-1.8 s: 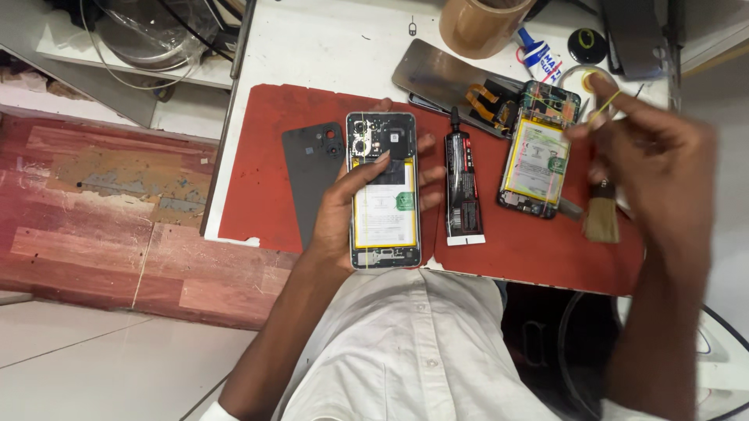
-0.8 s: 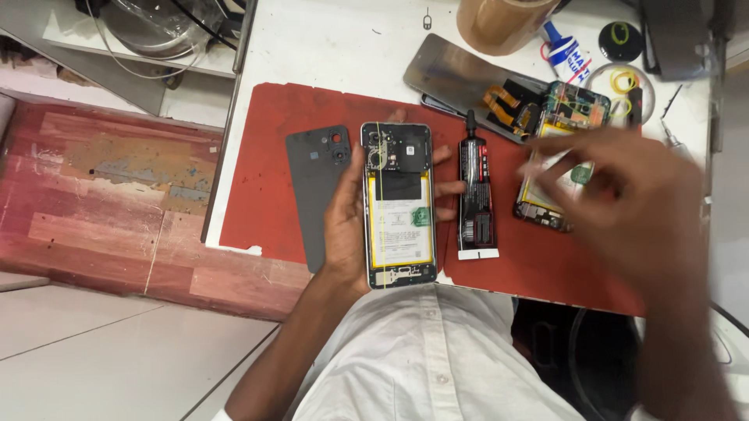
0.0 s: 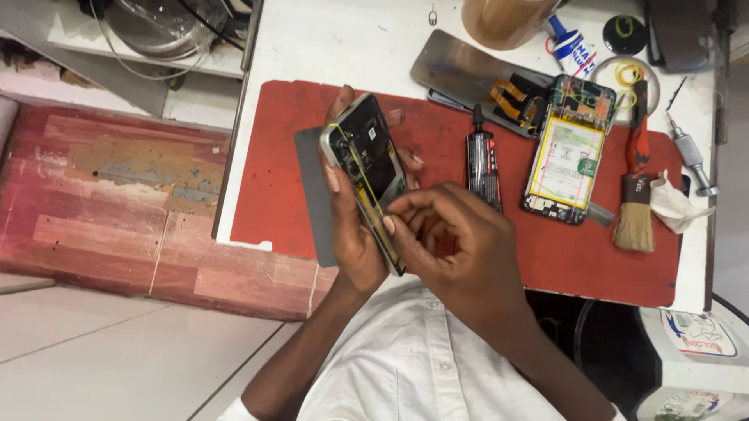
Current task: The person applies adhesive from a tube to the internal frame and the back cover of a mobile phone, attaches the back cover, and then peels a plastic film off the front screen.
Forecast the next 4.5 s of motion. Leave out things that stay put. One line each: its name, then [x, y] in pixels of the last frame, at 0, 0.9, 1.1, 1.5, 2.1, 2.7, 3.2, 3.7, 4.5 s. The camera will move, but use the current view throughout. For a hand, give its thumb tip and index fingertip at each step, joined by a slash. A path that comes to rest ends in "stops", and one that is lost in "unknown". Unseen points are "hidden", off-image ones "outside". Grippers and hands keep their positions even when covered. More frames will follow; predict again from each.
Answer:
open phone body with silver frame and white battery: [367, 175] [415, 191] [437, 198] [436, 220] [377, 216] [378, 208] [387, 220] [405, 219] [407, 231]
black and red adhesive tube: [483, 173] [483, 173] [483, 173] [483, 173] [483, 173] [483, 173] [483, 173] [483, 173] [538, 188]
small black tube cap with pin: [477, 112] [477, 112] [477, 112] [477, 112] [477, 112] [477, 112] [477, 112] [477, 112] [559, 112]
yellow rubber band: [364, 180] [413, 204] [432, 216] [447, 257] [378, 263] [635, 99] hidden hidden hidden
left hand: [332, 172]/[345, 103] [412, 251]/[414, 157] [421, 257]/[434, 165] [453, 251]/[455, 221] [359, 245]/[335, 164] [310, 169]/[340, 126] [325, 171]/[363, 133] [330, 176]/[374, 118] [379, 185]/[432, 143]
right hand: [395, 228]/[400, 212] [421, 241]/[442, 220] [426, 240]/[453, 223] [466, 276]/[452, 270] [381, 330]/[386, 283] [636, 110]/[641, 91] [615, 99]/[622, 86] [497, 200]/[525, 154] [488, 216]/[511, 180]

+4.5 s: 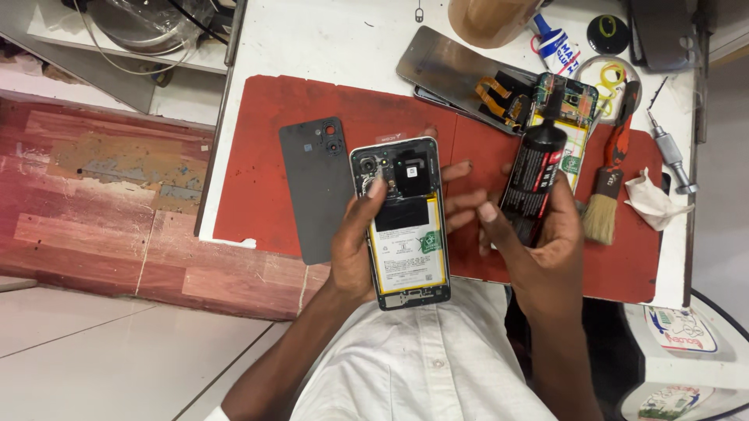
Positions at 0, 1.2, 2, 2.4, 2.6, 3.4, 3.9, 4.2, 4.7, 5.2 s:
open phone body with silver frame and white battery: [401, 223] [428, 192] stops
dark grey phone back cover: [317, 188] [317, 188] [317, 188] [317, 188] [317, 188] [324, 197] [348, 214] [412, 229] [422, 225] [415, 226]
black and red adhesive tube: [534, 179] [494, 176] [471, 226] [533, 226] [656, 190] [559, 228] [515, 228] [523, 224] [524, 225] [484, 235]
small black tube cap with pin: [555, 103] [479, 101] [390, 173] [378, 159] [373, 153] [356, 133] stops
left hand: [373, 177]/[427, 134] [368, 168]/[356, 139] [412, 208]/[412, 161] [367, 199]/[402, 146] [328, 153]/[321, 98] [343, 168]/[274, 122] [345, 157]/[320, 122] [354, 156]/[394, 110] [331, 170]/[394, 113] [332, 166]/[425, 116]
right hand: [484, 209]/[507, 172] [450, 204]/[484, 173] [473, 252]/[485, 220] [573, 235]/[547, 213] [734, 204]/[646, 221] [610, 186]/[566, 200] [594, 199]/[505, 196] [606, 205]/[534, 211] [598, 232]/[508, 204] [532, 257]/[463, 190]

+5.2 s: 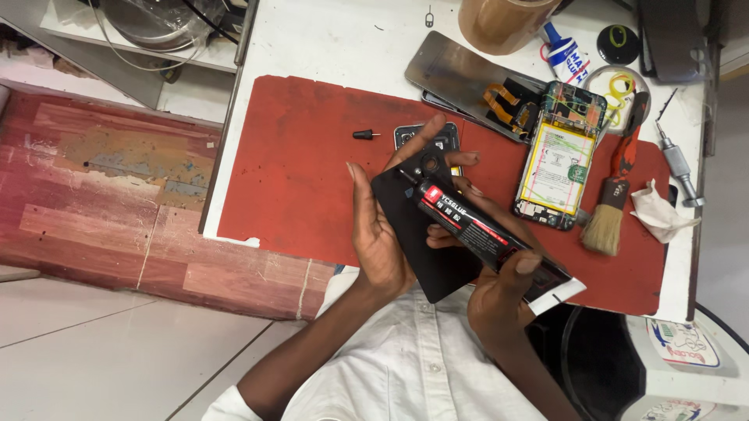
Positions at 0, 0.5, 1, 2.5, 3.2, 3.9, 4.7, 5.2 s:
black and red adhesive tube: [489, 240] [474, 246] [467, 246] [473, 246] [479, 243] [490, 239] [489, 236] [501, 229]
left hand: [341, 165]/[434, 120] [344, 165]/[437, 131] [342, 166]/[443, 134] [344, 169]/[442, 136] [343, 165]/[441, 134] stops
right hand: [536, 264]/[469, 194] [513, 270]/[458, 207] [497, 267]/[451, 206] [510, 272]/[457, 208] [523, 270]/[458, 201] [526, 260]/[472, 197] [521, 257]/[472, 198] [536, 251]/[483, 190]

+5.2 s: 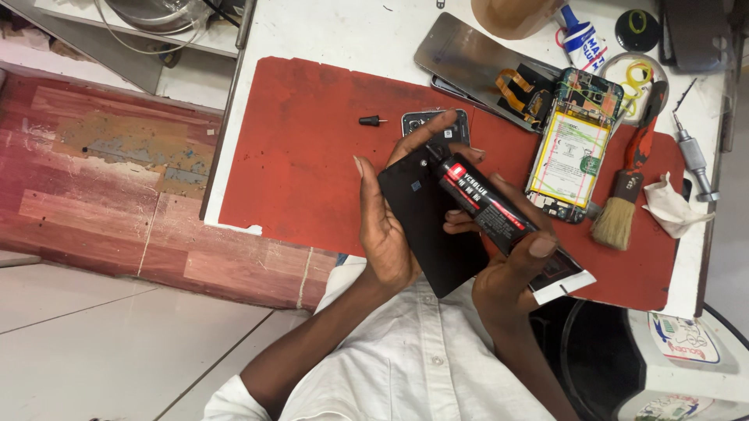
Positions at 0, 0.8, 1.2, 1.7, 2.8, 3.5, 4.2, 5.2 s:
dark grey phone back cover: [433, 218] [434, 216] [434, 216] [435, 216] [433, 217] [431, 203] [504, 228] [442, 190]
black and red adhesive tube: [509, 223] [515, 222] [519, 221] [524, 221] [535, 234] [591, 197] [711, 166] [481, 259]
left hand: [347, 162]/[444, 121] [348, 159]/[441, 122] [349, 159]/[441, 124] [347, 159]/[440, 120] [349, 159]/[437, 124] [315, 187]/[368, 106] [362, 147]/[450, 118] [421, 137]/[486, 128]
right hand: [546, 247]/[491, 182] [557, 249]/[495, 177] [563, 251]/[502, 177] [567, 251]/[509, 177] [584, 270]/[519, 189] [635, 246]/[584, 177] [736, 215]/[666, 162] [513, 263]/[466, 222]

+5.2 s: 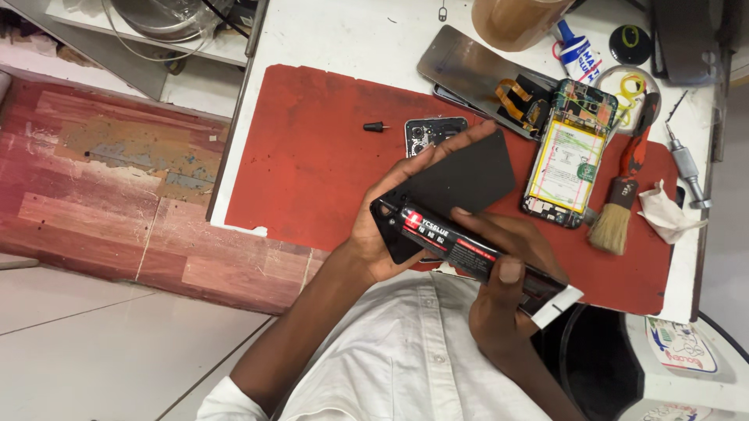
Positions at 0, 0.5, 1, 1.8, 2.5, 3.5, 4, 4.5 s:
black and red adhesive tube: [482, 260] [473, 267] [478, 264] [488, 256] [497, 254] [499, 253] [511, 246] [509, 245]
right hand: [514, 263]/[467, 224] [498, 268]/[457, 222] [504, 265]/[465, 221] [519, 258]/[476, 218] [533, 257]/[483, 218] [535, 258]/[484, 219] [546, 250]/[498, 217] [544, 247]/[495, 217]

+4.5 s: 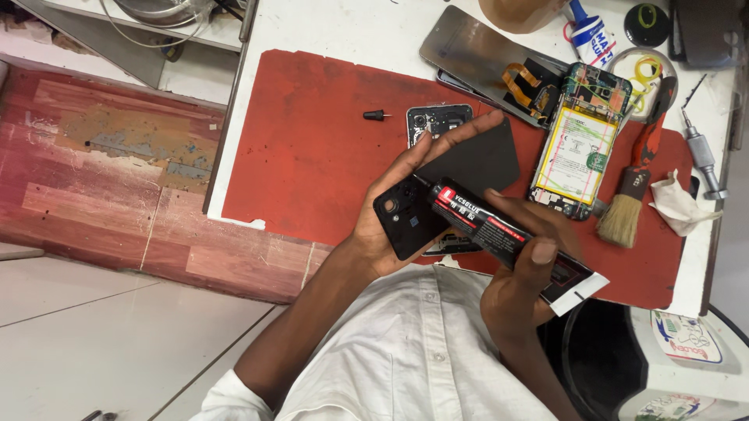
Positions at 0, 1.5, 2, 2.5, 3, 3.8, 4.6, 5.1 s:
black and red adhesive tube: [513, 241] [534, 229] [531, 229] [540, 222] [540, 222] [544, 220] [550, 219] [559, 215]
right hand: [550, 245]/[499, 211] [573, 233]/[527, 196] [570, 231]/[524, 199] [576, 228]/[528, 195] [575, 230]/[530, 197] [581, 224]/[534, 191] [584, 221]/[539, 192] [593, 223]/[555, 187]

